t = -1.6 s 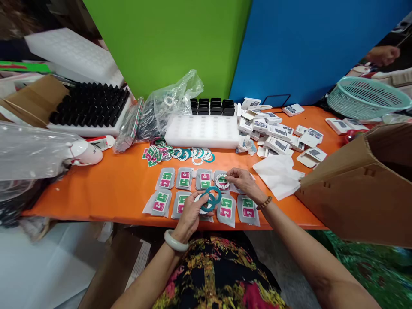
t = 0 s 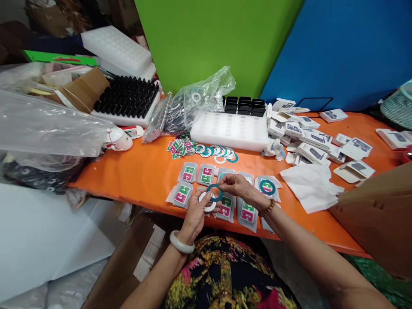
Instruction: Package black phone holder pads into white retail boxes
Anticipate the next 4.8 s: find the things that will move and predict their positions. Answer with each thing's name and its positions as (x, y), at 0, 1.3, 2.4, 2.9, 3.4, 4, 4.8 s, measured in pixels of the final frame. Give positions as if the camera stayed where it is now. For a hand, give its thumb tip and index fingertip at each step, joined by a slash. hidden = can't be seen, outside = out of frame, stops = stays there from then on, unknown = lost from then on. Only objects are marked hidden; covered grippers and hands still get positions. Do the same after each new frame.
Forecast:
stack of teal and white rings: (207, 202) (185, 206) (168, 228) (181, 225) (181, 232) (205, 226) (219, 224)
teal ring: (215, 192) (206, 175) stops
teal ring: hidden hidden hidden (186, 220) (202, 202) stops
teal ring: hidden hidden hidden hidden hidden (210, 220) (226, 206)
left hand: (215, 191)/(211, 190) (187, 196)/(188, 198) (169, 217)/(171, 217) (183, 214)/(186, 213) (184, 216)/(185, 219) (210, 214)/(208, 216) (223, 214)/(218, 215)
right hand: (218, 188)/(220, 187) (193, 170)/(197, 171) (186, 189)/(187, 189) (185, 212)/(192, 211) (205, 197)/(208, 197) (211, 217)/(216, 216) (230, 206)/(230, 208)

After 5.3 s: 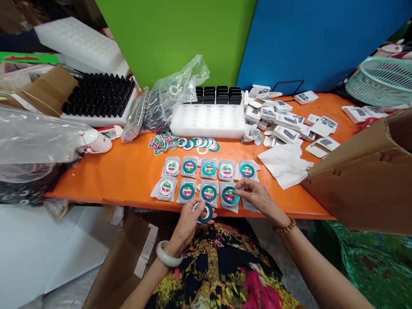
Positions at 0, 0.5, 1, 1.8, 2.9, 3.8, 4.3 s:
stack of teal and white rings: (203, 212) (218, 212) (225, 216) (197, 176) (202, 142) stops
teal ring: hidden hidden (237, 212) (252, 194) stops
left hand: (209, 199)/(205, 204) (229, 202)/(224, 205) (240, 206)/(235, 209) (214, 168)/(209, 168) (217, 140)/(214, 139) (161, 184)/(157, 182) (206, 168)/(201, 164)
right hand: (233, 190)/(237, 190) (229, 207)/(231, 206) (245, 206)/(246, 207) (266, 187)/(262, 190) (284, 184)/(275, 182) (278, 187)/(273, 186) (313, 186)/(301, 186)

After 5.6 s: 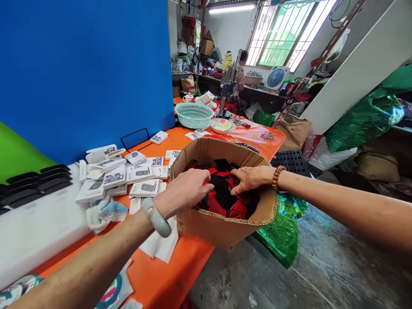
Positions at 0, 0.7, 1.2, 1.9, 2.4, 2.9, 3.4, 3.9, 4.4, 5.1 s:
stack of red and black pads: hidden hidden (239, 178) (235, 175) (245, 167) (229, 174) (149, 247) outside outside outside
left hand: (211, 185)/(208, 186) (214, 185)/(209, 185) (214, 184)/(209, 185) (213, 182)/(209, 184) (199, 167)/(202, 160) (171, 210)/(180, 213) (116, 241)/(165, 236) outside outside outside
right hand: (231, 195)/(234, 180) (240, 186)/(231, 175) (240, 184)/(231, 174) (241, 177)/(230, 171) (251, 167)/(241, 153) (231, 172)/(215, 150) (168, 251)/(139, 234) unknown

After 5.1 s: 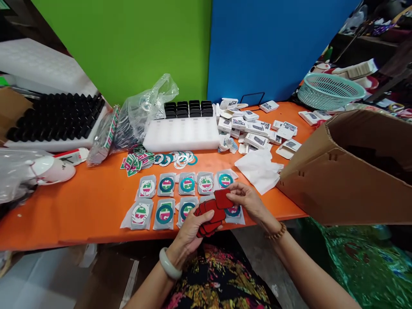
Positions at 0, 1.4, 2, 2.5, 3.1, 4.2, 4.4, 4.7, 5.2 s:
stack of red and black pads: (209, 217) (200, 218) (194, 218) (191, 219) (184, 225) (162, 228) (160, 229) (156, 228) (148, 229)
red square pad: (224, 198) hidden hidden (226, 183) stops
left hand: (216, 211)/(213, 204) (205, 209)/(203, 203) (197, 211)/(194, 204) (194, 211)/(192, 203) (184, 215)/(183, 206) (164, 218)/(165, 211) (162, 220)/(162, 214) (155, 219)/(156, 212) (149, 219)/(150, 212)
right hand: (226, 194)/(229, 190) (214, 185)/(216, 181) (212, 180)/(209, 177) (198, 196)/(199, 194) (190, 182)/(191, 177) (170, 186)/(172, 181) (167, 185)/(167, 181) (168, 184)/(167, 182) (150, 209)/(155, 206)

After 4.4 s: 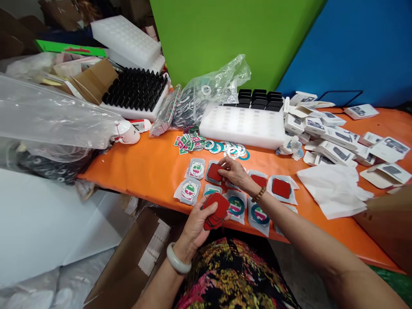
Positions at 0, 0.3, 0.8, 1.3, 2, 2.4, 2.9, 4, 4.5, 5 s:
stack of red and black pads: (215, 210) (210, 208) (203, 206) (199, 216) (190, 221) (188, 231) (194, 224) (217, 232) (219, 233) (233, 233)
red square pad: hidden hidden (209, 195) (197, 170) stops
red square pad: hidden hidden hidden hidden hidden hidden (200, 214) (210, 196) stops
red square pad: hidden hidden hidden hidden hidden hidden hidden (229, 211) (234, 205) (233, 203)
left hand: (219, 203)/(216, 197) (213, 200)/(209, 193) (207, 197)/(204, 191) (201, 207)/(203, 202) (189, 210)/(190, 204) (188, 221)/(188, 214) (199, 216)/(197, 207) (220, 220)/(218, 212) (223, 224)/(222, 218) (240, 221)/(236, 213)
right hand: (220, 171)/(220, 167) (219, 170)/(218, 168) (206, 189)/(209, 187) (198, 164)/(197, 164) (193, 188)/(197, 184) (192, 187)/(191, 186) (199, 207)/(205, 207) (232, 206)/(231, 204) (236, 197)/(231, 196) (249, 213)/(248, 209)

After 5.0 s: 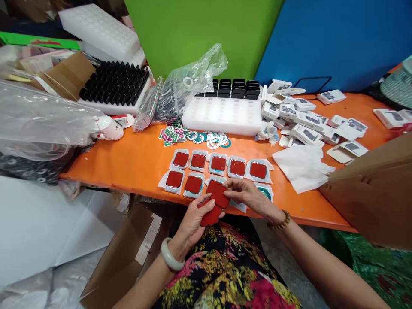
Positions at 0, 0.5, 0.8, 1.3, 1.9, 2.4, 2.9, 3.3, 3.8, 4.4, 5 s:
stack of red and black pads: (210, 211) (222, 209) (228, 209) (232, 214) (243, 208) (380, 183) hidden hidden hidden hidden hidden
red square pad: (221, 196) (240, 193) stops
red square pad: hidden hidden (233, 203) (267, 196) (263, 195) stops
left hand: (216, 200)/(214, 195) (227, 202)/(225, 197) (237, 205)/(230, 196) (241, 206)/(236, 204) (250, 198)/(248, 198) (306, 186)/(296, 179) (183, 167)/(180, 165) (166, 176)/(164, 171) (182, 183)/(181, 172) stops
right hand: (224, 192)/(225, 190) (243, 188)/(241, 187) (240, 198)/(241, 198) (273, 191)/(270, 189) (274, 187)/(268, 182) outside/(388, 173) outside (237, 198)/(236, 186) (214, 194)/(209, 182) (191, 191)/(188, 179) (195, 192)/(191, 178)

